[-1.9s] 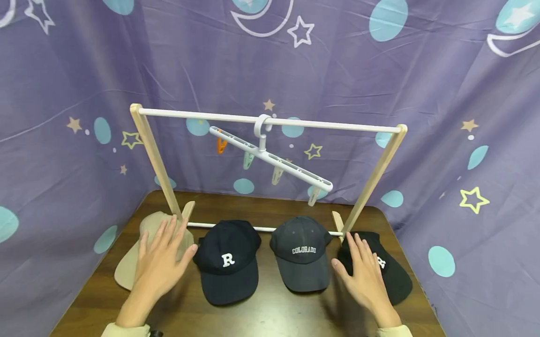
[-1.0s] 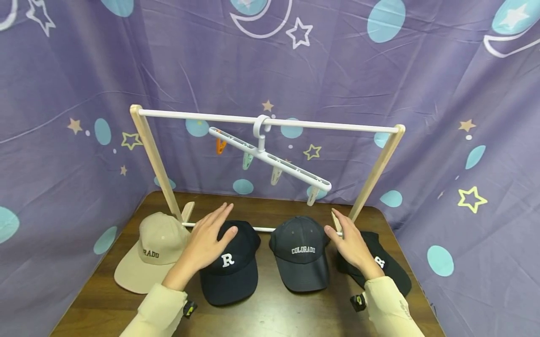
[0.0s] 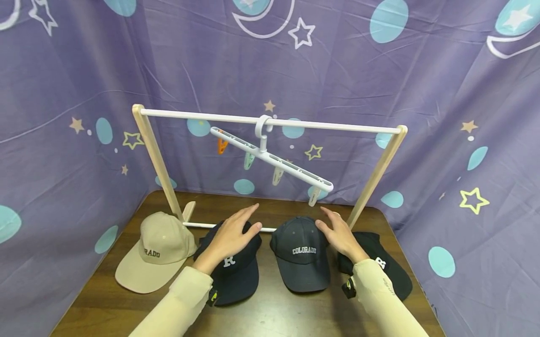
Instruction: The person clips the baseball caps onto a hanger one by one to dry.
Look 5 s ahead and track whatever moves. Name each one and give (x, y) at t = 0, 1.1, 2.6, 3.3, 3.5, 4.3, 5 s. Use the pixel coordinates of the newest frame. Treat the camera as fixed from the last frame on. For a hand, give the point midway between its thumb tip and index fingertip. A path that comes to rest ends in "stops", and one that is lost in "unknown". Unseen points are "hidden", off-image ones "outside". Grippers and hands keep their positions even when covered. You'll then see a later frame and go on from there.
dark gray COLORADO baseball cap: (302, 253) (302, 253) (297, 265) (293, 271) (293, 270) (295, 257) (288, 251)
left hand: (254, 214) (265, 219) (272, 229) (280, 231) (282, 231) (289, 221) (292, 214)
right hand: (313, 214) (306, 217) (304, 228) (298, 228) (298, 227) (305, 219) (306, 206)

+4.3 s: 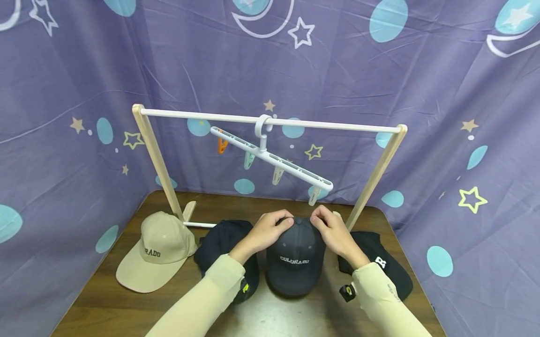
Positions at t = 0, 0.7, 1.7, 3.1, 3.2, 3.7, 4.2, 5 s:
dark gray COLORADO baseball cap: (295, 256) (288, 250) (287, 238) (293, 233) (294, 234) (299, 238) stops
left hand: (288, 220) (292, 214) (293, 208) (293, 204) (294, 203) (297, 203) (296, 205) (293, 208)
right hand: (305, 219) (306, 205) (304, 191) (304, 194) (304, 194) (305, 194) (303, 196) (298, 203)

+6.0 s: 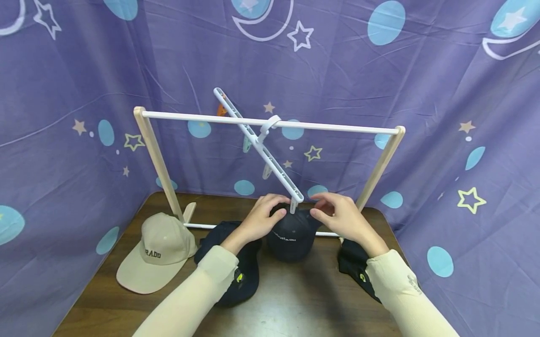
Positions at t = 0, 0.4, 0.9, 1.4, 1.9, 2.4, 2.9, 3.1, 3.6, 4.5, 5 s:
dark gray COLORADO baseball cap: (292, 234) (290, 219) stops
navy baseball cap with white R: (235, 264) (235, 264) (235, 264) (235, 264) (235, 264) (235, 264) (228, 261) (227, 261) (227, 261) (228, 260) (228, 255)
left hand: (282, 206) (275, 204) (252, 202) (232, 206) (221, 211) (214, 219) (214, 225) (214, 226) (214, 228) (221, 226) (227, 224)
right hand: (304, 205) (306, 211) (296, 224) (278, 235) (265, 235) (256, 235) (248, 232) (246, 233) (245, 234) (243, 224) (240, 218)

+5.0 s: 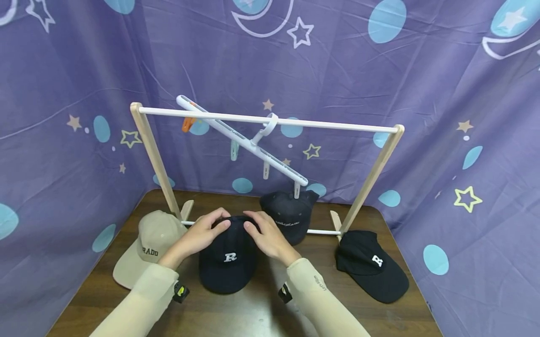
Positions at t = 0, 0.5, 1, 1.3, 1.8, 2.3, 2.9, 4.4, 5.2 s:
navy baseball cap with white R: (228, 255) (227, 252) (226, 253) (227, 255) (235, 248) (240, 238) (238, 226) (246, 223) (251, 222)
left hand: (225, 222) (227, 219) (228, 219) (228, 220) (232, 215) (233, 208) (236, 195) (242, 186) (247, 184)
right hand: (239, 217) (239, 216) (242, 219) (244, 220) (246, 215) (248, 206) (258, 178) (256, 167) (256, 168)

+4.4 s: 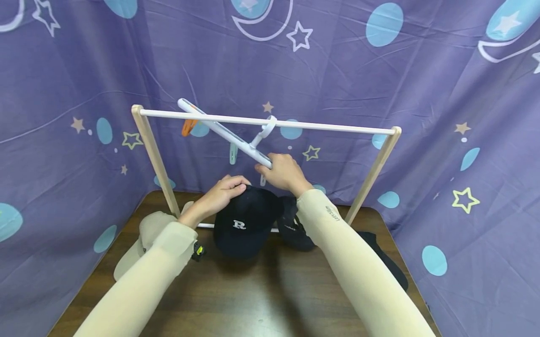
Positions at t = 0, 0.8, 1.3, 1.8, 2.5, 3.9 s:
navy baseball cap with white R: (246, 223) (251, 222) (255, 221) (256, 220) (257, 220) (256, 205)
left hand: (242, 187) (247, 185) (249, 183) (250, 184) (249, 183) (245, 174)
right hand: (256, 168) (256, 169) (257, 170) (258, 169) (258, 169) (276, 166)

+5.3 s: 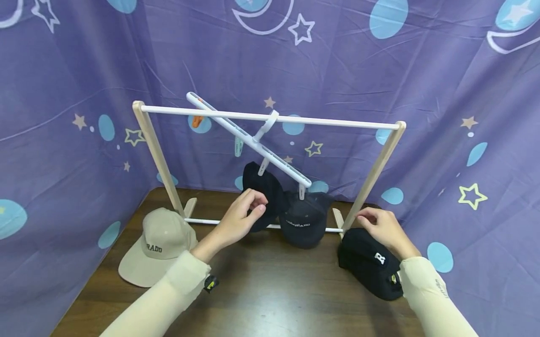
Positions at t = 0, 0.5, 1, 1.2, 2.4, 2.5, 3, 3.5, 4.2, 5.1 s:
black baseball cap with white R: (370, 263) (370, 263) (365, 261) (364, 261) (363, 265) (362, 266) (354, 272) (331, 280) (304, 283) (268, 270)
left hand: (259, 205) (269, 216) (279, 228) (281, 230) (282, 239) (283, 240) (294, 249) (300, 246) (294, 248) (272, 236)
right hand: (350, 217) (356, 226) (352, 227) (351, 229) (353, 235) (352, 235) (344, 237) (335, 247) (317, 255) (289, 244)

